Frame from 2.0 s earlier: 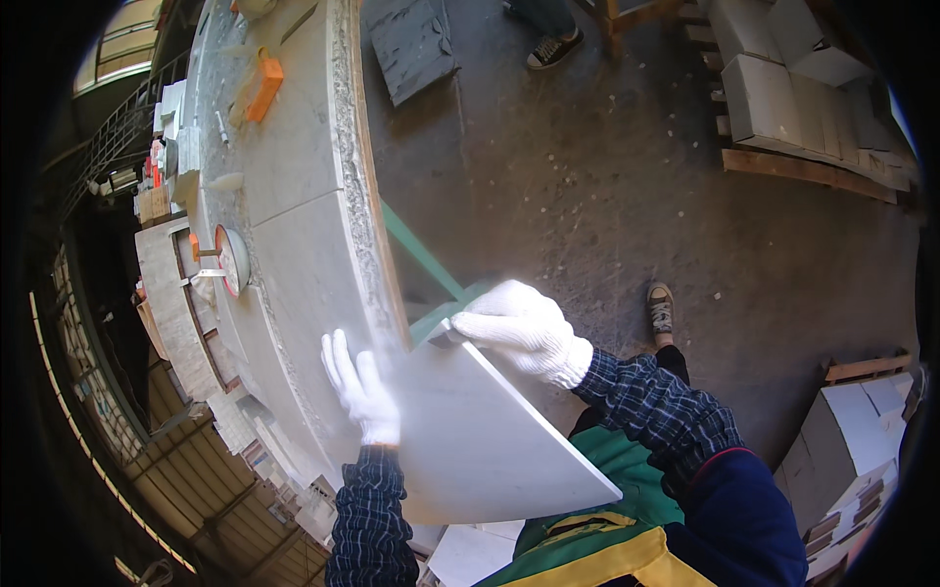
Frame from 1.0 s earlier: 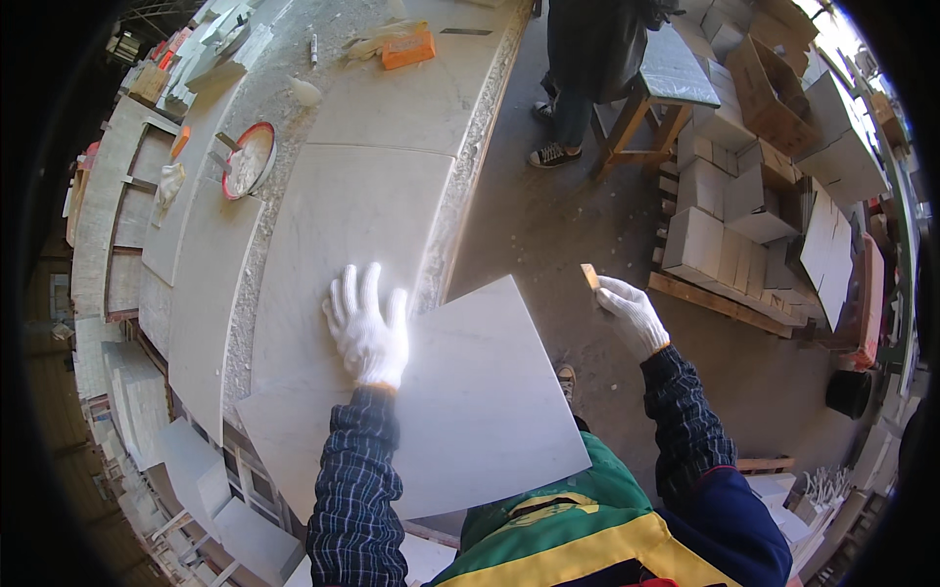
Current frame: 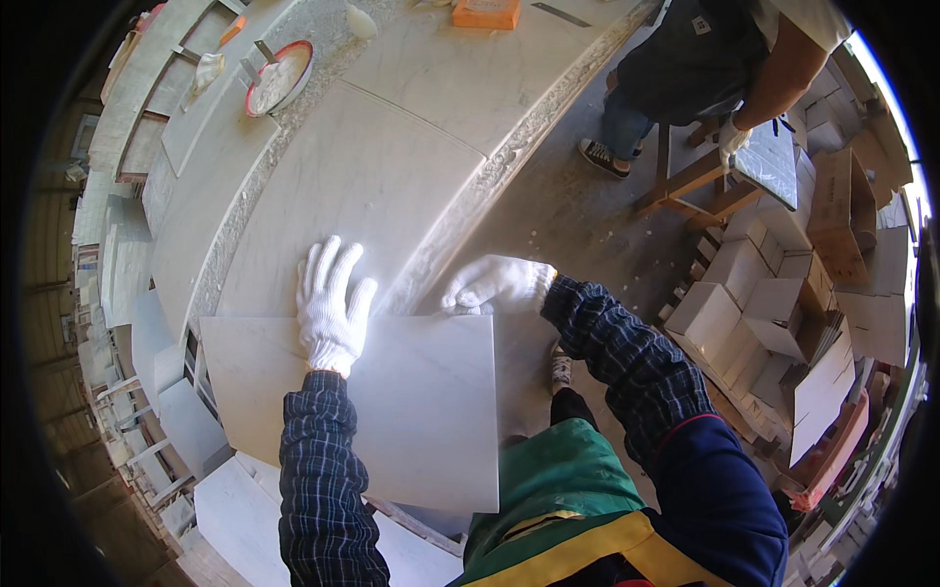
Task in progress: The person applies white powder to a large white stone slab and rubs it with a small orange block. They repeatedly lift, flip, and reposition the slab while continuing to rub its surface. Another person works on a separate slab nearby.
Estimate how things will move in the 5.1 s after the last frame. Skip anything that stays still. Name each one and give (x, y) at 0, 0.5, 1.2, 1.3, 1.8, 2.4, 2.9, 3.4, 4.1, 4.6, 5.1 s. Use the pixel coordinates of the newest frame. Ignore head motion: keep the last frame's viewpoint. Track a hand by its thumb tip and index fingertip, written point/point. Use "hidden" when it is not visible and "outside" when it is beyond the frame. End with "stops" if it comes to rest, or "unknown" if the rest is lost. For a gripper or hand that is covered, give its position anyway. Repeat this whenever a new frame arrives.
small metal scraper blade: (464, 310) (458, 321) (553, 228) (494, 174) (294, 67) hidden hidden hidden hidden hidden hidden
small orange block: (485, 12) (485, 12) (485, 12) (485, 12) (485, 12) (479, 13) (545, 289) (506, 301) (472, 301) (512, 299) (465, 301)
left hand: (368, 285)/(352, 248) (367, 288)/(351, 252) (351, 268)/(326, 249) (344, 265)/(315, 251) (350, 269)/(316, 257) (347, 270)/(313, 254) (342, 265)/(311, 249) (341, 262)/(307, 246) stops
right hand: (458, 298)/(444, 302) (466, 312)/(450, 315) (574, 238)/(565, 217) (520, 192)/(511, 166) (292, 70)/(295, 67) (494, 28)/outside (559, 286)/(546, 272) (508, 301)/(494, 283) (502, 301)/(485, 279) (506, 300)/(494, 280) (490, 301)/(475, 278)

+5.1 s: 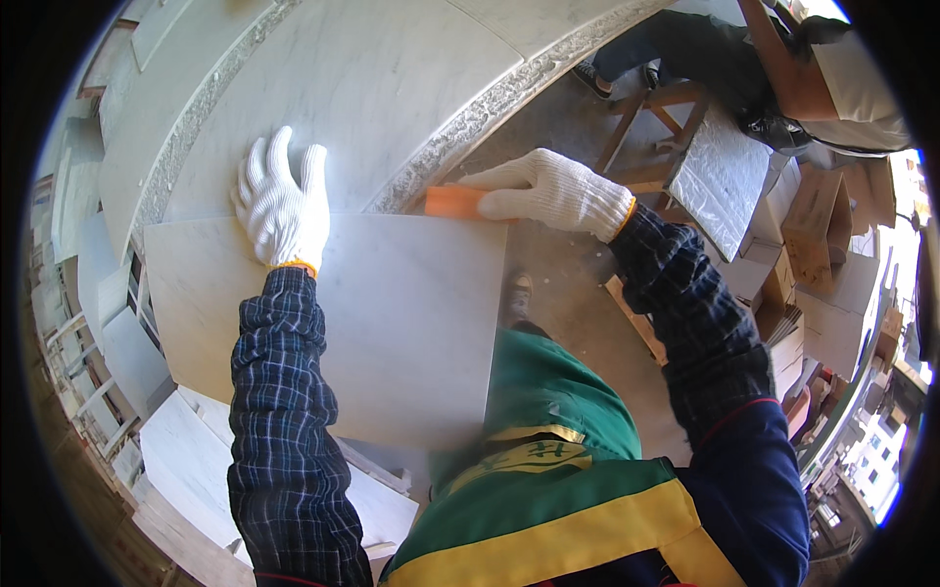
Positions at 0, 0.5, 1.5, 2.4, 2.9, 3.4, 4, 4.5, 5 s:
small orange block: (467, 204) (517, 211) (506, 227) (516, 307) (525, 217) (517, 243) (509, 220) (508, 256) (499, 333)
right hand: (499, 207)/(477, 182) (521, 213)/(497, 190) (501, 267)/(516, 225) (498, 312)/(528, 245) (499, 278)/(518, 235) (511, 254)/(537, 212) (504, 259)/(530, 208) (495, 284)/(522, 225) (520, 334)/(500, 342)

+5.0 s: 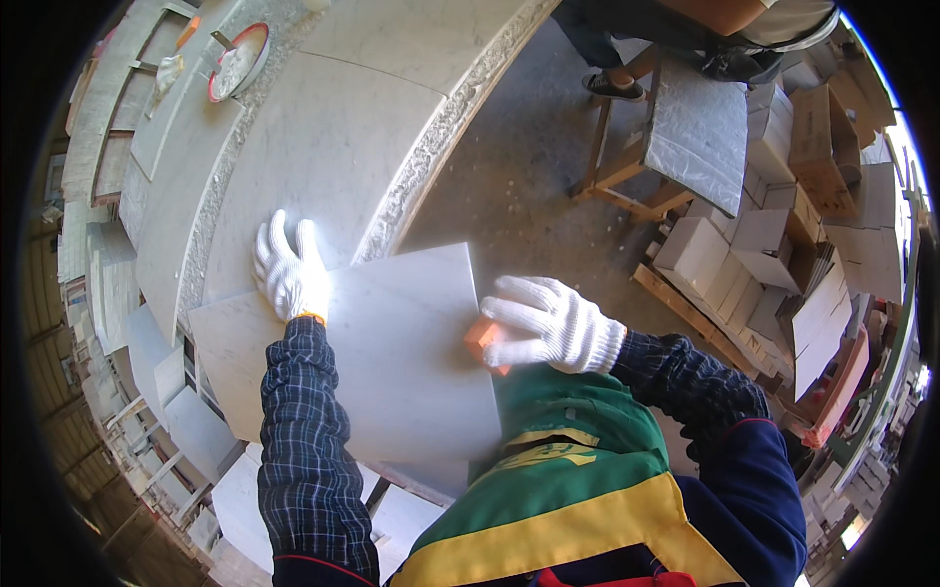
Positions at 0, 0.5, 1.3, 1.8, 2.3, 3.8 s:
small orange block: (489, 343) (471, 262) (473, 289) (456, 239) (450, 241) (449, 234)
right hand: (516, 341)/(489, 350) (503, 277)/(477, 266) (503, 306)/(476, 294) (484, 229)/(432, 226) (489, 227)/(429, 234) (469, 231)/(448, 210)

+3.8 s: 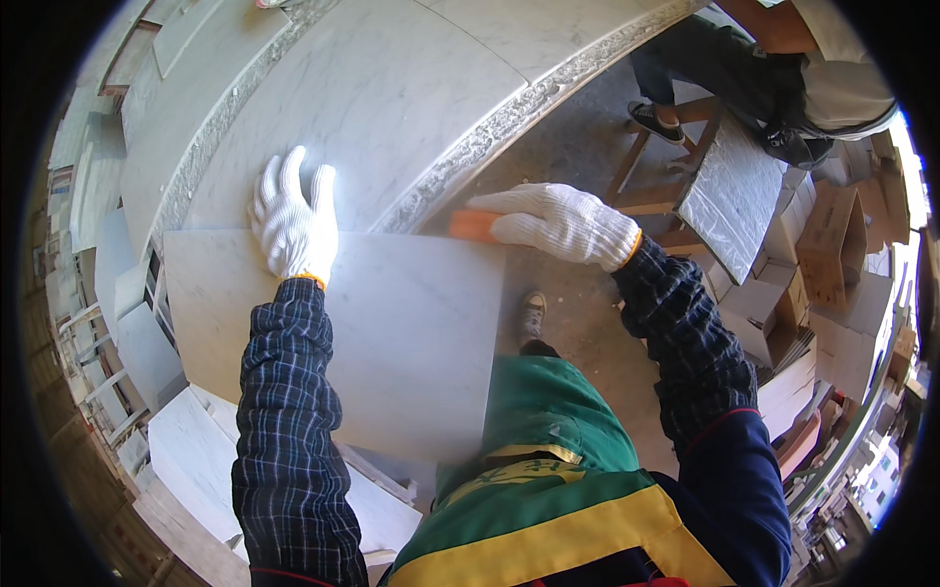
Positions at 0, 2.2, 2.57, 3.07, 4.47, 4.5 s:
small orange block: (483, 226) (515, 330) (511, 355) (564, 251) (463, 42) (463, 42)
right hand: (508, 231)/(488, 200) (511, 301)/(539, 241) (499, 330)/(519, 276) (564, 267)/(585, 216) (545, 220)/(534, 216) (543, 223)/(534, 212)

